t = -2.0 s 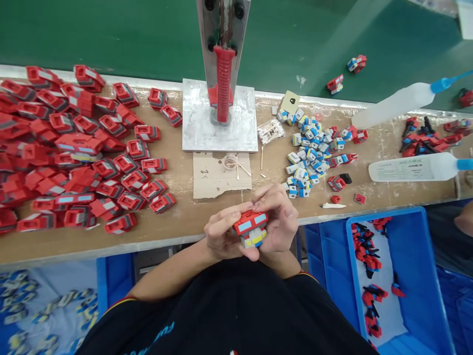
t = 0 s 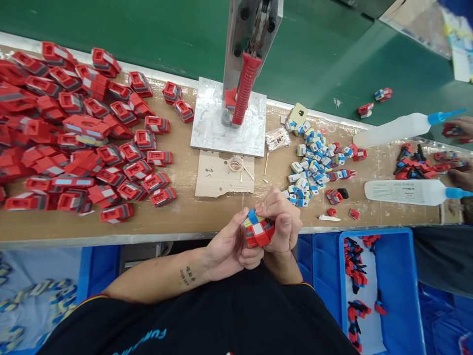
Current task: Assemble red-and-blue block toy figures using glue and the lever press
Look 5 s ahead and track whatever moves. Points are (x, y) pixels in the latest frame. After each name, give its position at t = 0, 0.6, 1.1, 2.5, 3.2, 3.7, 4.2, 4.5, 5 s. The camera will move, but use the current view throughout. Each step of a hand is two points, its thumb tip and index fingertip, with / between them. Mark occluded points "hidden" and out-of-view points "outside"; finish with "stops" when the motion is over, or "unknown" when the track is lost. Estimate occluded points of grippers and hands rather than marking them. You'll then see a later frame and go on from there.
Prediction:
red-and-blue toy figure: (258, 229) (249, 225) (252, 224) (251, 232) (251, 219) (314, 88) (309, 79) stops
red toy body block: (171, 92) (171, 92) (171, 92) (171, 92) (171, 92) (171, 92) (171, 92) (165, 87) (153, 77)
left hand: (252, 204)/(249, 244) (270, 244)/(235, 235) (258, 251)/(257, 209) (261, 253)/(263, 216) (256, 247)/(253, 209) (189, 153)/(171, 105) (161, 112)/(163, 85) (201, 120)/(211, 97) (202, 110)/(212, 81)
right hand: (282, 216)/(256, 222) (290, 248)/(264, 201) (252, 256)/(255, 207) (247, 250)/(254, 212) (258, 259)/(252, 196) (294, 113)/(295, 93) (291, 89)/(295, 53) (284, 132)/(291, 104) (237, 150)/(231, 132)

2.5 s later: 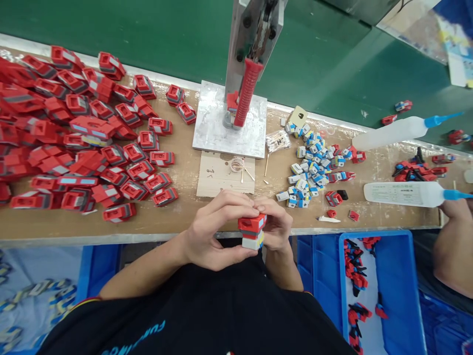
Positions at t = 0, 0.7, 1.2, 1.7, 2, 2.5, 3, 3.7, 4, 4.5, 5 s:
red-and-blue toy figure: (252, 230) (253, 217) (314, 92) (309, 83) stops
red toy body block: (175, 95) (175, 95) (175, 95) (175, 95) (169, 90) (157, 80) (142, 69) (202, 152) (211, 153) (222, 165) (223, 166)
cotton swab: hidden hidden hidden hidden hidden hidden hidden (233, 161) (231, 158) (231, 147) (229, 148)
left hand: (261, 251)/(264, 215) (257, 246)/(254, 208) (192, 153)/(177, 107) (165, 113)/(166, 87) (204, 121)/(213, 100) (204, 112)/(214, 84) (159, 87)/(164, 74) (222, 162)/(211, 144) (225, 166)/(215, 143) (233, 177)/(230, 160) (232, 177)/(231, 162)
right hand: (248, 248)/(255, 211) (259, 257)/(253, 196) (294, 116)/(295, 96) (291, 92)/(295, 58) (285, 134)/(291, 107) (238, 151)/(232, 133) (246, 165)/(242, 160) (231, 164)/(232, 170) (234, 164)/(232, 168) (244, 156)/(253, 162) (240, 158)/(247, 163)

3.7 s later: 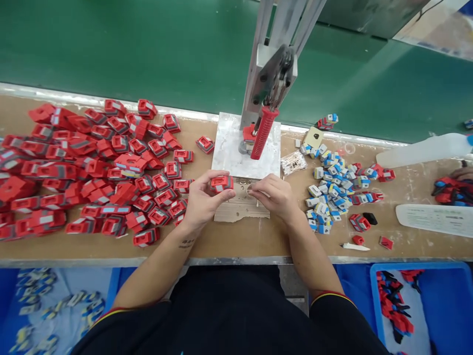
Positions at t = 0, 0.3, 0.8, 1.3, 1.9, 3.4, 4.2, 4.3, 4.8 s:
red toy body block: (221, 183) (229, 184) (240, 195) (240, 196) (235, 191) (237, 192) (225, 183) (221, 179) (216, 183)
cotton swab: (249, 189) (247, 188) (250, 189) (248, 189) (265, 186) (250, 190) (257, 188) (260, 190) hidden
left hand: (239, 193)/(229, 173) (242, 196)/(232, 173) (250, 205)/(247, 189) (249, 206)/(248, 191) (243, 199)/(242, 186) (245, 199)/(245, 189) (234, 192)/(229, 175) (227, 189)/(222, 171) (222, 192)/(214, 172)
right hand: (247, 190)/(248, 195) (250, 190)/(248, 194) (262, 191)/(271, 196) (257, 191)/(264, 195) (268, 185)/(273, 192) (257, 191)/(265, 196) (265, 196)/(265, 191) (298, 178)/(297, 172) (314, 159)/(312, 149)

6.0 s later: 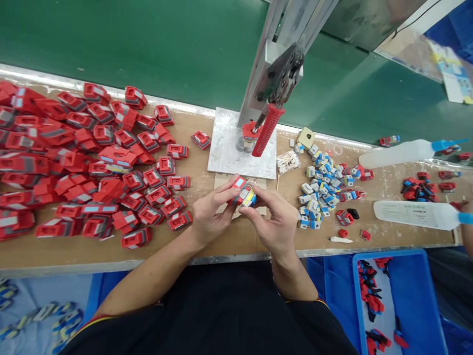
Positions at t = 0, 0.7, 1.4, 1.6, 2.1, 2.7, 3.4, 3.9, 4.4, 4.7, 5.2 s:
red-and-blue toy figure: (249, 133) (249, 133) (249, 133) (249, 133) (249, 133) (250, 134) (288, 198) (322, 232) (324, 200) (312, 113) (316, 115)
red toy body block: (238, 187) (218, 181) (147, 152) (164, 156) (236, 142) (221, 146) (241, 200) (217, 182) (210, 164) (211, 153) (228, 129)
blue, white and yellow toy block: (248, 197) (227, 193) (137, 160) (169, 166) (235, 149) (223, 153) (231, 212) (215, 199) (212, 179) (214, 168) (228, 140)
red-handled press lever: (267, 131) (267, 131) (267, 131) (267, 131) (274, 140) hidden hidden hidden hidden hidden hidden
left hand: (239, 202)/(240, 191) (217, 191)/(215, 175) (112, 145)/(135, 149) (178, 163)/(172, 145) (233, 157)/(246, 150) (230, 163)/(242, 152) (236, 228)/(240, 177) (227, 213)/(225, 179) (226, 189)/(214, 158) (222, 170)/(213, 147) (236, 149)/(229, 122)
right hand: (236, 206)/(243, 187) (240, 205)/(235, 177) (196, 155)/(187, 139) (227, 185)/(217, 172) (255, 184)/(249, 161) (308, 117)/(309, 90) (261, 201)/(281, 171) (284, 248)/(326, 240) (292, 203)/(311, 191) (300, 123)/(300, 93) (301, 100)/(303, 70)

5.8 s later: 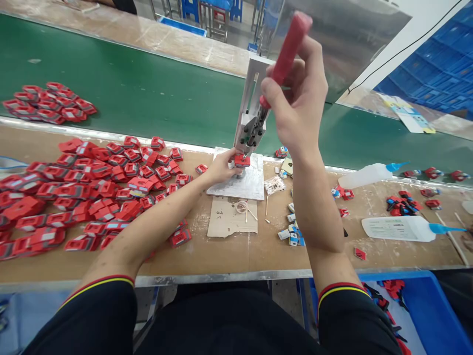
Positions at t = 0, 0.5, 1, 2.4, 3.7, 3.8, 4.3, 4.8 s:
red toy body block: (202, 170) (202, 170) (202, 170) (202, 170) (221, 199) (222, 201) (226, 211) (226, 211)
red-handled press lever: (285, 57) (258, 167) (257, 168) (244, 163) stops
left hand: (241, 172)/(242, 157) (242, 171)/(244, 157) (242, 171)/(245, 157) (240, 172)/(245, 160) (231, 206)/(224, 191) (231, 208)/(226, 195) (237, 219)/(234, 205) (236, 219)/(233, 204)
right hand: (259, 83)/(276, 42) (249, 164)/(243, 156) (254, 168)/(246, 163) (234, 176)/(249, 174) (242, 208)/(241, 212) (248, 204)/(249, 207) stops

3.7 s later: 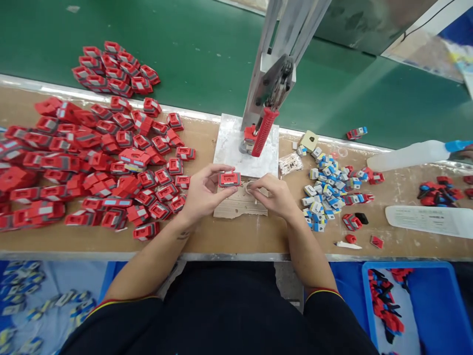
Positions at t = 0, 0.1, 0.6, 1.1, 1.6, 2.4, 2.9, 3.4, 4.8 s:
red toy body block: (229, 179) (230, 182) (236, 194) (236, 194) (221, 189) (221, 202) stops
cotton swab: (250, 187) (258, 186) (250, 190) (253, 189) (260, 190) (259, 190) (257, 189) (261, 187) (263, 186)
bunch of red toy body blocks: (115, 69) (115, 69) (115, 69) (115, 69) (115, 69) (181, 84) (162, 89) (159, 86) hidden
left hand: (240, 188)/(233, 170) (240, 190)/(235, 175) (248, 203)/(244, 187) (247, 203)/(243, 186) (225, 194)/(227, 188) (199, 74)/(176, 53) (200, 127)/(201, 120) (184, 90)/(182, 82) (248, 110)/(253, 110)
right hand: (253, 190)/(251, 193) (260, 186)/(261, 189) (258, 189)/(265, 194) (259, 188)/(264, 192) (269, 189)/(271, 195) (266, 190)/(268, 197) (267, 186)/(269, 195) (269, 185)/(272, 195) (272, 184)/(273, 192)

